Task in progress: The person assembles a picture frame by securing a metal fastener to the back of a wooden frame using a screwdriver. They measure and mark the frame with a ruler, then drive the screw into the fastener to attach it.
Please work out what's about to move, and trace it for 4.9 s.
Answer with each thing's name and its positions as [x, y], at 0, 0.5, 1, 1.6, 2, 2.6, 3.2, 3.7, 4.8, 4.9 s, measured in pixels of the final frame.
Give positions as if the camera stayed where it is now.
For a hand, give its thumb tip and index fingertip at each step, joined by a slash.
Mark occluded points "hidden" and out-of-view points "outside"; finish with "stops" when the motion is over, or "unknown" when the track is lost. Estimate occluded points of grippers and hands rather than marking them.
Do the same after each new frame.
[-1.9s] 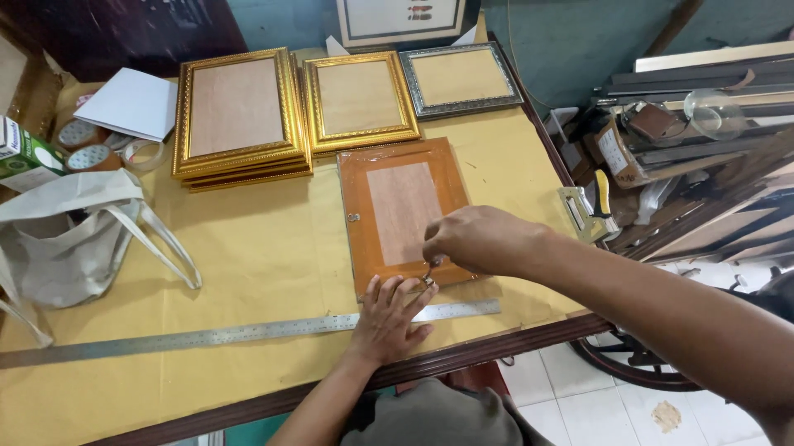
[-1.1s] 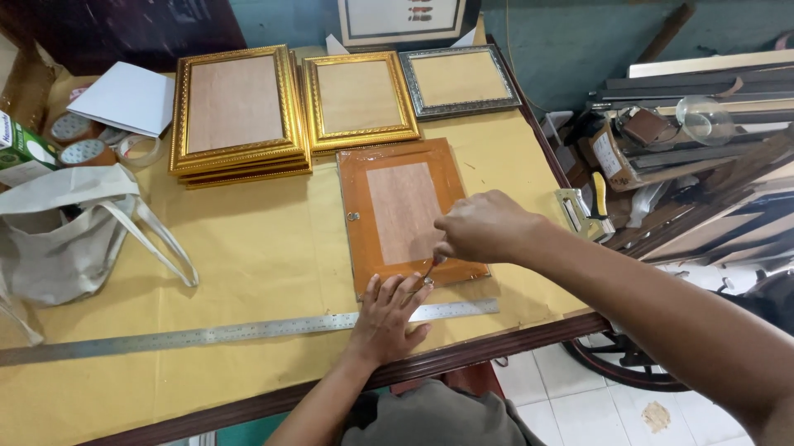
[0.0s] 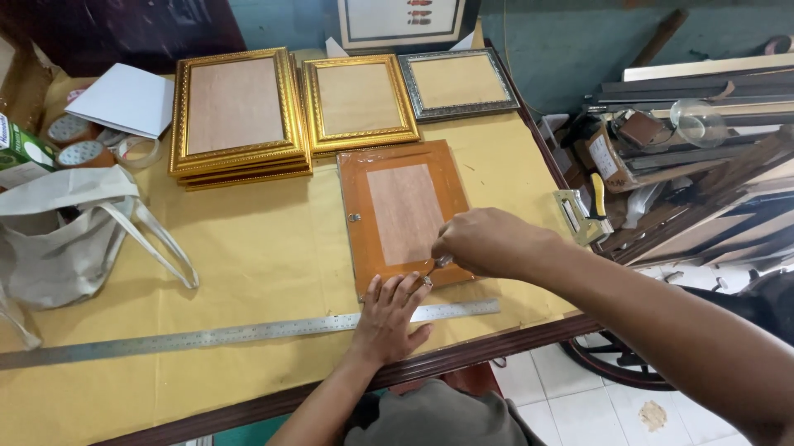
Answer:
small screwdriver: [439, 264] [431, 270] hidden hidden hidden hidden hidden hidden [469, 250] [468, 247]
left hand: [428, 327]/[430, 287] [428, 327]/[430, 287] [427, 329]/[425, 294] [424, 329]/[426, 289] [424, 328]/[423, 291] [423, 328]/[424, 287] [424, 331]/[427, 288] [423, 329]/[426, 288] [423, 275]/[425, 271] [425, 276]/[426, 273]
right hand: [458, 258]/[443, 262] [451, 258]/[442, 269] [425, 275]/[426, 290] [443, 263]/[444, 273] [444, 276]/[439, 290] [438, 270]/[441, 283] [443, 271]/[443, 286] [435, 259]/[437, 267] [492, 251]/[486, 245] [491, 247]/[486, 240]

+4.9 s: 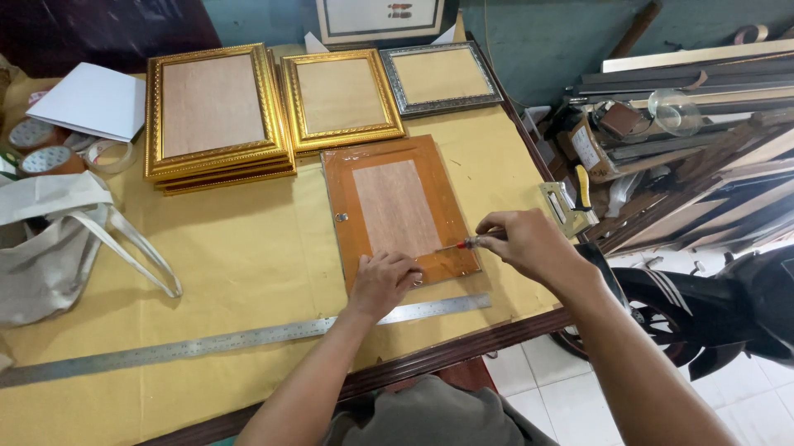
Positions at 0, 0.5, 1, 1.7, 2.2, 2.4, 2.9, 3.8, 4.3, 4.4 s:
small screwdriver: [462, 245] [440, 261] [430, 266] [435, 268] [431, 270] stops
left hand: [419, 276]/[419, 272] [418, 279]/[419, 272] [418, 279]/[418, 270] [418, 291]/[415, 278] [420, 316]/[426, 287] stops
right hand: [485, 244]/[479, 238] [457, 257]/[446, 256] [450, 255]/[438, 261] [448, 258]/[440, 249] [444, 260]/[451, 264] [424, 257]/[448, 263] [466, 269]/[431, 273] [440, 267]/[451, 267] [457, 263]/[440, 271] [458, 262]/[440, 276]

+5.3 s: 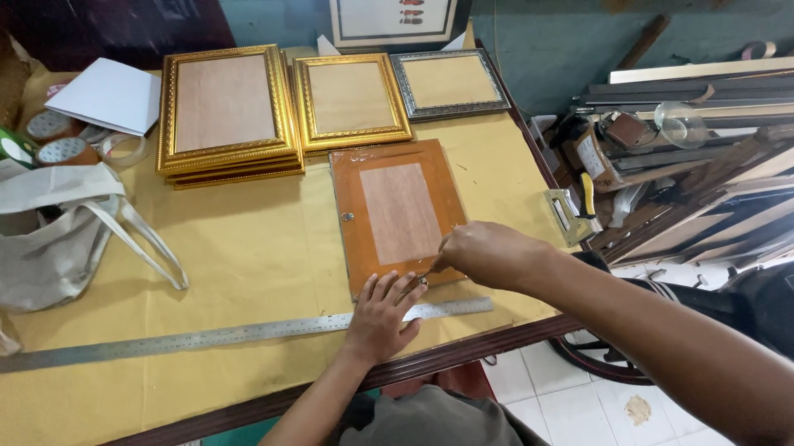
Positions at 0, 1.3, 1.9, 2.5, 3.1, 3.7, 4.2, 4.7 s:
right hand: [460, 263]/[439, 276] [457, 267]/[430, 265] [441, 260]/[448, 259] [434, 264]/[448, 272] [466, 260]/[433, 269] [454, 258]/[435, 259] [433, 261]/[446, 272] [441, 270]/[440, 270]

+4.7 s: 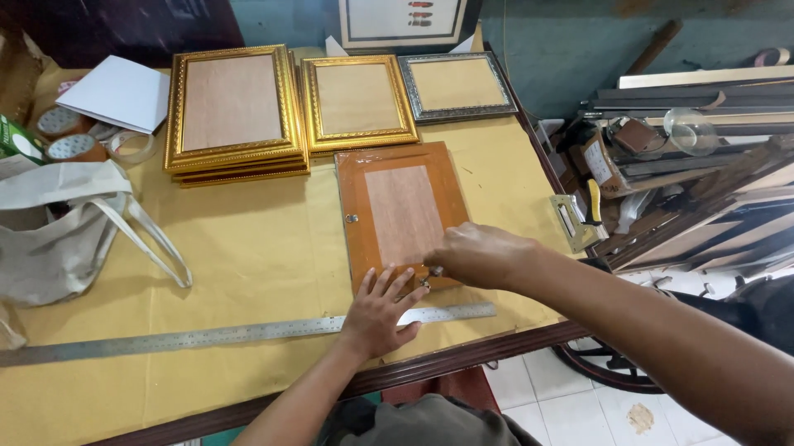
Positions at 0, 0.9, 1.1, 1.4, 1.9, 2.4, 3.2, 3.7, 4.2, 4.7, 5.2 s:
right hand: [445, 275]/[444, 275] [430, 264]/[457, 276] [438, 267]/[456, 264] [456, 269]/[449, 281] [438, 260]/[453, 253] [441, 261]/[454, 267] [435, 260]/[439, 271] [450, 273]/[443, 284] [459, 276]/[453, 256] [426, 268]/[439, 272] [447, 285]/[450, 295]

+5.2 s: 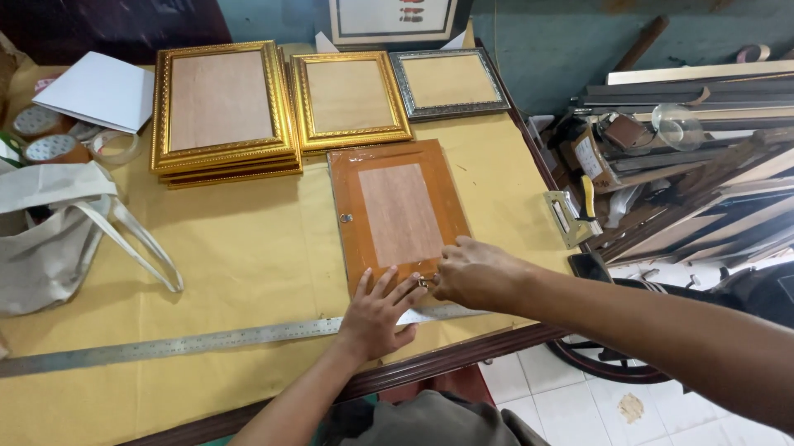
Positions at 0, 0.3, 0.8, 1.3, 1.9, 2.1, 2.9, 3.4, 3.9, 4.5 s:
right hand: [449, 284]/[452, 293] [437, 277]/[437, 275] [460, 282]/[451, 292] [440, 273]/[434, 269] [432, 280]/[431, 276] [442, 278]/[433, 266] [458, 287]/[442, 260] [421, 266]/[430, 268] [446, 279]/[444, 283] [426, 274]/[456, 272]

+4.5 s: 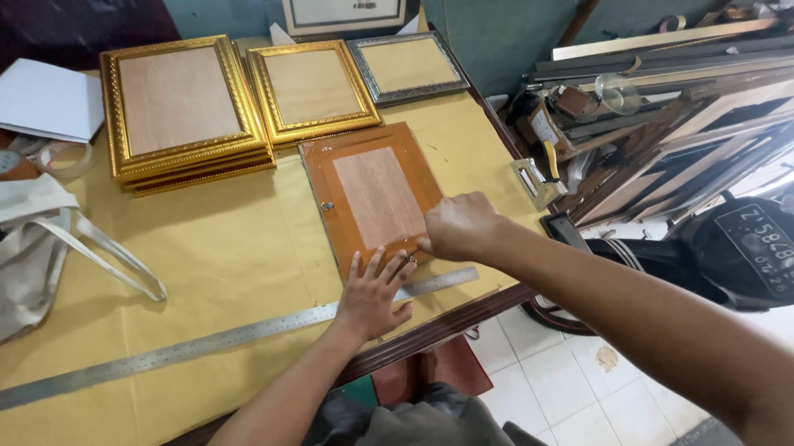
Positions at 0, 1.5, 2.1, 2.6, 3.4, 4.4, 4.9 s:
small screwdriver: [418, 249] [417, 249] [415, 249] [434, 244] [430, 242] [426, 247] [417, 247]
right hand: [419, 244]/[447, 239] [424, 241]/[434, 240] [427, 253]/[431, 250] [444, 248]/[428, 226] [451, 247]/[428, 225] [448, 237]/[442, 249] [419, 238]/[434, 232]

